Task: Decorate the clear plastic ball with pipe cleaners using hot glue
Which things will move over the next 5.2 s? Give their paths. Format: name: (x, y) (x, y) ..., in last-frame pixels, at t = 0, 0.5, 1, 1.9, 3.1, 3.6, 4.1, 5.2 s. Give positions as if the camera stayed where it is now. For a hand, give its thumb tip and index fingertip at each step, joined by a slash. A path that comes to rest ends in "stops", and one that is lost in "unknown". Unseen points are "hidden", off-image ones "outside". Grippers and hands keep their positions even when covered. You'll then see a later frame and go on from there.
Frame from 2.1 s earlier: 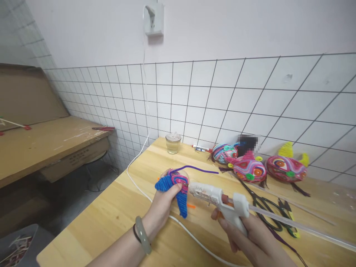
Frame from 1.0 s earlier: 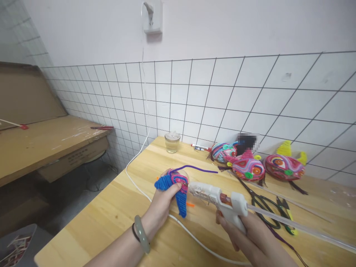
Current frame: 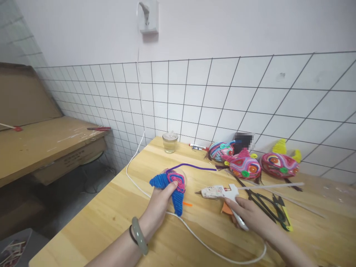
clear plastic ball with blue ears and pink swirl: (174, 182) (191, 206) (191, 206) (190, 204) stops
purple pipe cleaner: (194, 166) (205, 189) (206, 192) (216, 195) (217, 195) (219, 196) (218, 195) (219, 198)
left hand: (177, 180)/(176, 180) (198, 204)/(195, 191) (200, 206)/(198, 194) (196, 201)/(194, 191) (194, 196)/(196, 192) (191, 191)/(197, 193) (196, 198)/(197, 198) (195, 199)/(198, 196)
right hand: (225, 196)/(235, 213) (216, 216)/(197, 203) (212, 217)/(197, 210) (210, 220)/(195, 208) (210, 217)/(199, 200) (210, 219)/(198, 197) (210, 220)/(196, 198) (209, 221)/(203, 196)

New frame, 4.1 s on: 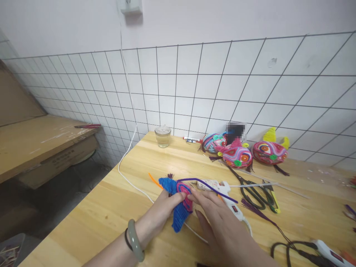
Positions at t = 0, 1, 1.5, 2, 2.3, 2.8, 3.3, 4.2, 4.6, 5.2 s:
clear plastic ball with blue ears and pink swirl: (182, 197) (181, 198) (182, 198) (183, 195) (183, 195) (181, 199) (181, 206) (180, 208) (181, 205) (174, 193)
purple pipe cleaner: (210, 187) (211, 190) (208, 189) (194, 184) (198, 196) (206, 223) (203, 227) (198, 255) (207, 231) (195, 220)
left hand: (189, 191)/(190, 190) (188, 193)/(191, 189) (181, 183)/(192, 186) (175, 175)/(189, 181) (174, 174)/(188, 188) (180, 177)/(185, 191) (178, 177)/(186, 194) (180, 180)/(193, 193) (180, 178)/(190, 191) (174, 172)/(181, 181)
right hand: (203, 211)/(188, 192) (202, 212)/(194, 189) (202, 211)/(194, 189) (202, 207)/(196, 183) (203, 210)/(196, 185) (201, 216)/(192, 192) (199, 217)/(189, 193) (198, 219)/(188, 200) (207, 206)/(208, 179) (214, 193)/(219, 211)

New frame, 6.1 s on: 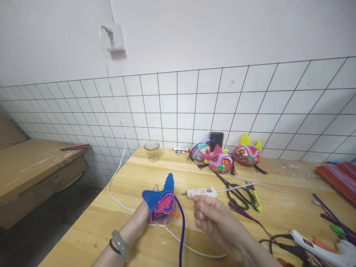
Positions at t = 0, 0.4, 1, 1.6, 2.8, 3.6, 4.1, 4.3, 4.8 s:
clear plastic ball with blue ears and pink swirl: (163, 205) (163, 207) (162, 205) (167, 215) (171, 218) (176, 201) (168, 198) (167, 196) (167, 195)
purple pipe cleaner: (183, 228) (184, 228) (180, 228) (186, 240) (192, 230) (190, 232) (176, 225) (174, 222) (168, 220)
left hand: (162, 186)/(167, 195) (160, 185)/(167, 196) (159, 185)/(165, 198) (164, 190)/(169, 206) (166, 190)/(177, 205) (174, 208)/(177, 191) (167, 199)/(172, 190) (163, 196)/(170, 189) (161, 192)/(171, 189)
right hand: (197, 201)/(195, 201) (199, 197)/(195, 193) (194, 204)/(192, 198) (179, 221)/(178, 224) (173, 232)/(173, 200) (182, 209)/(182, 191) (184, 206)/(183, 195) (189, 202)/(189, 211) (187, 206)/(180, 216)

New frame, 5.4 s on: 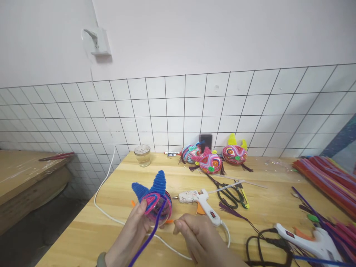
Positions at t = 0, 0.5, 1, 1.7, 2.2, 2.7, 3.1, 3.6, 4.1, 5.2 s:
purple pipe cleaner: (154, 231) (152, 235) (164, 238) (179, 236) (180, 235) (180, 234) (180, 234) (180, 234) (179, 233) (177, 235)
left hand: (147, 198)/(161, 200) (147, 199)/(160, 198) (151, 203)/(156, 197) (156, 206)/(159, 191) (155, 206)/(158, 190) (163, 218)/(156, 187) (165, 220)/(158, 187) (165, 217)/(162, 195) (159, 208)/(160, 189) (153, 204)/(160, 192)
right hand: (175, 219)/(173, 239) (170, 230)/(183, 242) (175, 213)/(179, 232) (169, 222)/(173, 200) (172, 217)/(171, 201) (172, 215)/(171, 201) (174, 214)/(172, 201) (173, 214)/(172, 202) (173, 215)/(171, 202) (170, 220)/(170, 203)

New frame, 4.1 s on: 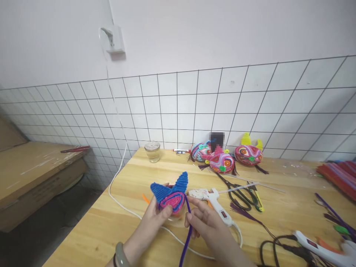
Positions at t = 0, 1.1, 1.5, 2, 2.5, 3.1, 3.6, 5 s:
purple pipe cleaner: (190, 228) (188, 230) (189, 230) (189, 227) (190, 226) (189, 227) (194, 226) (190, 219)
left hand: (171, 202)/(170, 185) (164, 198)/(171, 187) (172, 203)/(169, 185) stops

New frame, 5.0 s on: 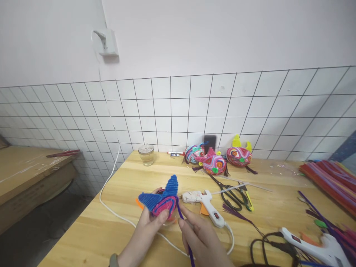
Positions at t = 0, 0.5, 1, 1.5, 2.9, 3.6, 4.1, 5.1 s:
purple pipe cleaner: (184, 222) (183, 222) (181, 222) (180, 225) (176, 212) stops
left hand: (165, 206)/(160, 189) (163, 205)/(163, 193) (163, 204)/(167, 197) (162, 204)/(167, 196) (162, 200)/(170, 197) (161, 200)/(170, 198) (161, 199)/(169, 196) (167, 206)/(169, 198)
right hand: (175, 216)/(169, 204) (177, 219)/(170, 207) (178, 227)/(172, 207) (176, 230)/(171, 211) (177, 230)/(171, 218) stops

